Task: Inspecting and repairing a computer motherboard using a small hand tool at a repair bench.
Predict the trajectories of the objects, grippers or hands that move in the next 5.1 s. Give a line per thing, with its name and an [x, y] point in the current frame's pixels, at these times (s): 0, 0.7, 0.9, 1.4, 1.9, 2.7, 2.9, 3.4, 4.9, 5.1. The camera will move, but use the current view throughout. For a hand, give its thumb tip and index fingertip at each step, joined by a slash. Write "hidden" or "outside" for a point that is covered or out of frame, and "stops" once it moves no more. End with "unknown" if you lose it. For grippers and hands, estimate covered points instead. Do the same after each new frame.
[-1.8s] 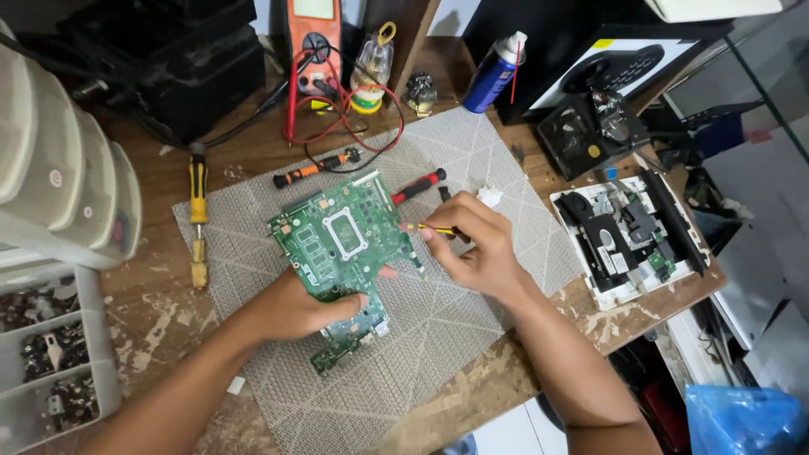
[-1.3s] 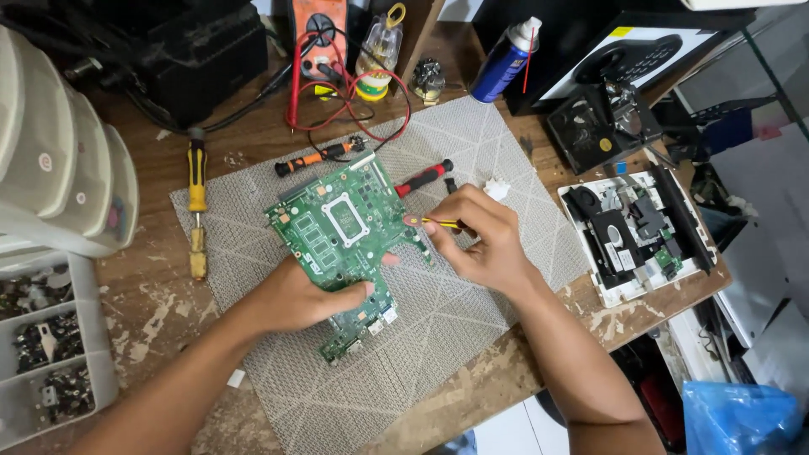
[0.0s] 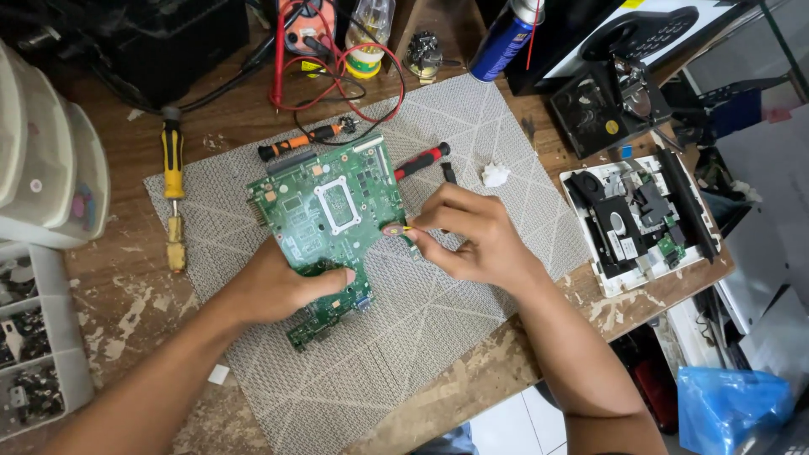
small yellow-handled brush: [420, 231] [426, 226] [432, 221] [434, 218] [435, 218] [425, 232] [429, 217] [450, 205] [433, 220] [433, 237]
left hand: [341, 283]/[349, 220] [338, 283]/[344, 217] [337, 283]/[343, 219] [335, 285]/[343, 224] [334, 287]/[345, 230] [331, 289]/[346, 237] [337, 293]/[354, 239] [341, 297]/[351, 242] [346, 291]/[359, 251] [349, 290]/[361, 247]
right hand: [409, 230]/[410, 235] [410, 224]/[410, 228] [415, 220]/[416, 223] [416, 215]/[417, 217] [418, 214]/[417, 216] [414, 229]/[416, 234] [420, 214]/[422, 221] [435, 197]/[427, 194] [434, 210]/[403, 195] [435, 219]/[401, 226]

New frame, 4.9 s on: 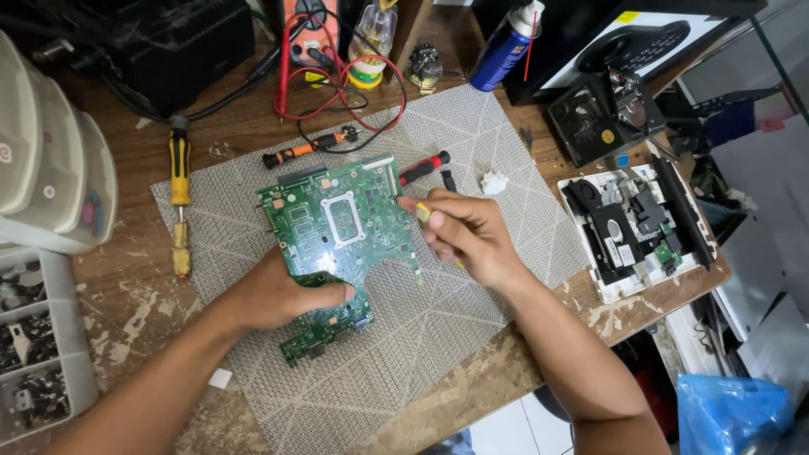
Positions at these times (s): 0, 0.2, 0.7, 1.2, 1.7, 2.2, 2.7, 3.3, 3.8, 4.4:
green laptop motherboard: [334, 239] [339, 241] [334, 238] [332, 235] [328, 227] [329, 226] [345, 246] [353, 253] stops
small yellow-handled brush: [432, 225] [432, 241] [437, 214] [433, 227] [428, 234] [446, 210] [452, 209] [433, 212] [449, 204] [427, 215]
left hand: [347, 295]/[360, 255] [350, 294]/[361, 252] [348, 297]/[361, 247] [348, 297]/[358, 244] [351, 286]/[348, 236] [362, 281]/[351, 221] [355, 294]/[359, 234] [355, 305]/[371, 241] stops
right hand: [434, 216]/[403, 201] [434, 224]/[401, 231] [432, 207]/[414, 195] [411, 221]/[401, 212] [406, 231]/[396, 225] [423, 206]/[420, 202] [436, 205]/[437, 204] [422, 210]/[420, 212] [438, 198]/[436, 195] [418, 210]/[412, 209]

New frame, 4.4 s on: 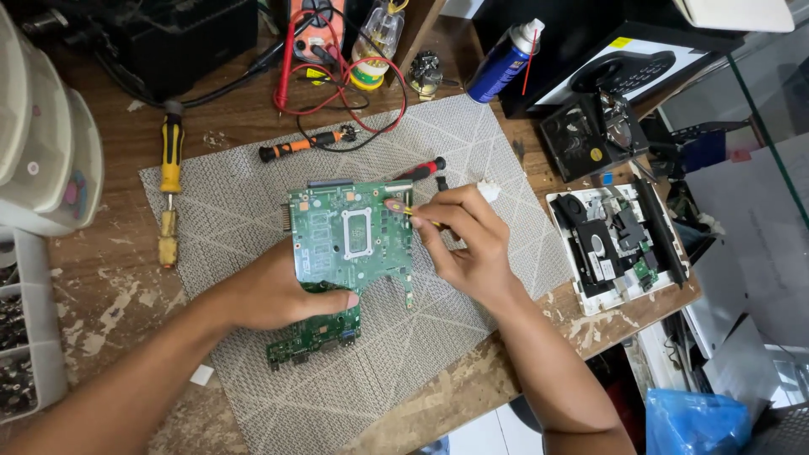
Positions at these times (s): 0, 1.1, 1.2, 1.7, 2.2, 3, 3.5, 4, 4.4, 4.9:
small yellow-handled brush: [425, 219] [412, 232] [411, 230] [405, 236] [406, 242] [406, 225] [402, 231] [408, 223] [443, 211] [415, 222]
left hand: [347, 306]/[364, 241] [348, 299]/[364, 236] [348, 301]/[364, 241] [353, 295]/[367, 234] [347, 284]/[364, 221] [350, 292]/[368, 242] [347, 283]/[363, 231] [354, 265]/[370, 236] [329, 250]/[345, 242] [334, 255]/[352, 241]
right hand: [416, 213]/[410, 212] [402, 230]/[395, 230] [404, 226]/[395, 226] [395, 235]/[387, 236] [398, 240]/[391, 240] [377, 221]/[370, 222] [380, 233]/[371, 233] [393, 220]/[387, 217] [436, 208]/[428, 205] [420, 225]/[408, 217]

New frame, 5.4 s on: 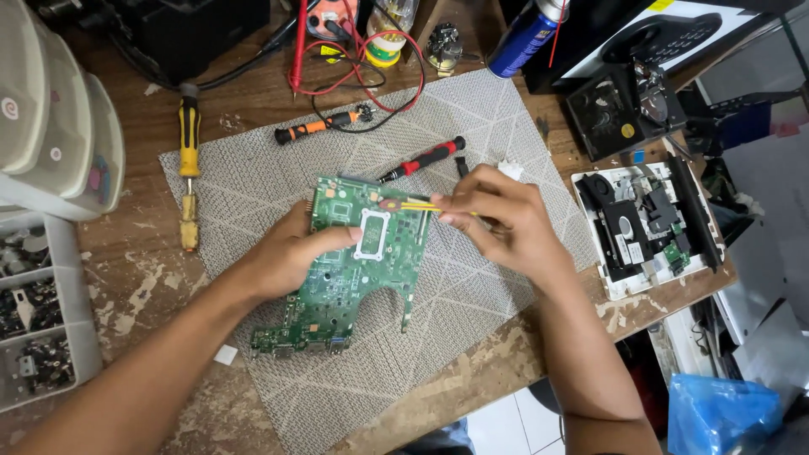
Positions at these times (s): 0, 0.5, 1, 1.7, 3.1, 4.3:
green laptop motherboard: [354, 254] [361, 272] [353, 257] [345, 244] stops
small yellow-handled brush: [432, 209] [399, 218] [415, 203] [450, 198] [461, 191] [468, 183]
left hand: [366, 236]/[381, 233] [374, 250]/[383, 251] [363, 232]/[366, 240] [366, 236]/[366, 237] [361, 241]/[362, 228] [358, 234]/[357, 215]
right hand: [441, 214]/[432, 209] [409, 225]/[402, 220] [417, 209]/[411, 206] [450, 202]/[447, 196] [465, 186]/[452, 189] [473, 184]/[461, 182]

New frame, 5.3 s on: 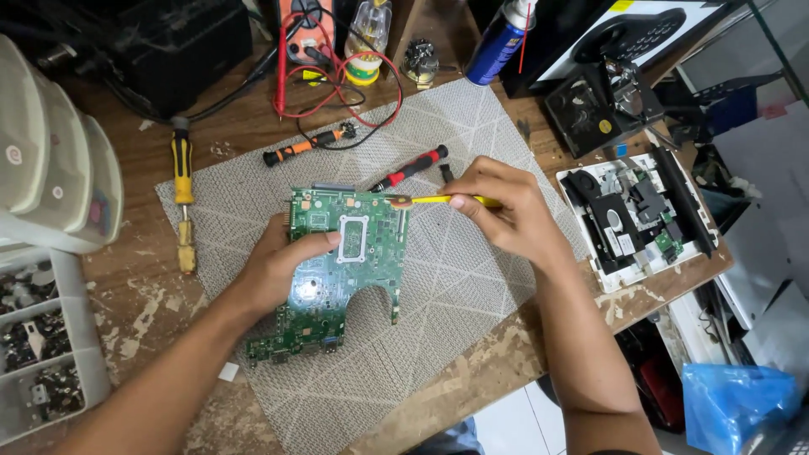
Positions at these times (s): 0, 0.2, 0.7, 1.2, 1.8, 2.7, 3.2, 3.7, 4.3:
small yellow-handled brush: [446, 200] [452, 190] [453, 189] [453, 192] [436, 198] [461, 200] [436, 204] [461, 193] [452, 200]
left hand: [342, 246]/[340, 220] [342, 245]/[339, 218] [338, 246]/[335, 216] [336, 246]/[330, 215] [332, 243]/[323, 212] [334, 242]/[317, 205] [332, 239]/[312, 202] [326, 239]/[306, 204] [325, 239]/[296, 206]
right hand: [449, 197]/[438, 197] [455, 189]/[443, 190] [454, 188]/[443, 187] [451, 192]/[442, 191] [435, 198]/[426, 193] [459, 195]/[453, 193] [437, 202]/[429, 196] [456, 188]/[452, 187] [451, 200]/[448, 192]

